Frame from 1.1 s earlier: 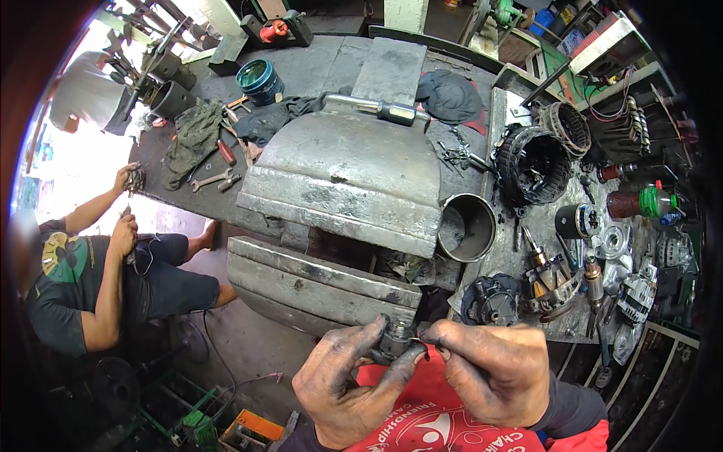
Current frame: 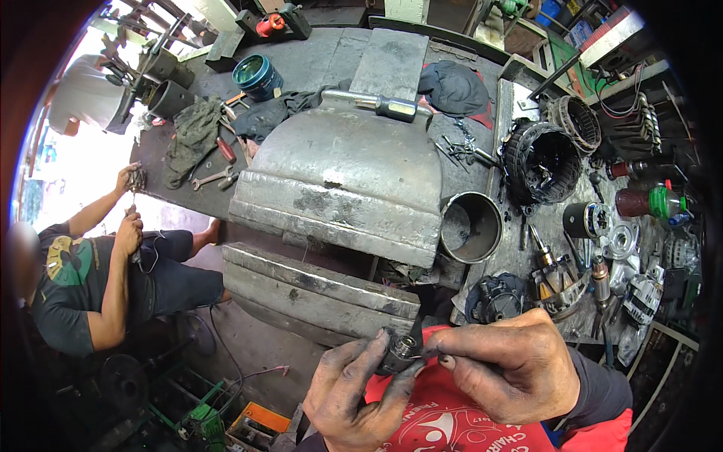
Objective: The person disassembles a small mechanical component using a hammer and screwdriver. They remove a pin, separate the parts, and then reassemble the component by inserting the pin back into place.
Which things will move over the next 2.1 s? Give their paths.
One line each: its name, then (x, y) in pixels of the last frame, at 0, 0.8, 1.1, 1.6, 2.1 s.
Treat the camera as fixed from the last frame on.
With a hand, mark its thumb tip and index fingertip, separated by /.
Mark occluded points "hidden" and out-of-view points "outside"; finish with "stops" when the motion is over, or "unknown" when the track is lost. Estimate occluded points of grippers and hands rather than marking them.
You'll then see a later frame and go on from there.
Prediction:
thin metal pin: (418, 357) (409, 352) (406, 351) (401, 349) (413, 349)
left hand: (405, 361)/(374, 324) (395, 365)/(380, 330) (387, 366)/(379, 329) (383, 365)/(379, 328) (397, 361)/(381, 327)
right hand: (462, 365)/(432, 337) (457, 370)/(427, 339) (448, 373)/(422, 343) (433, 386)/(415, 356) (457, 365)/(432, 341)

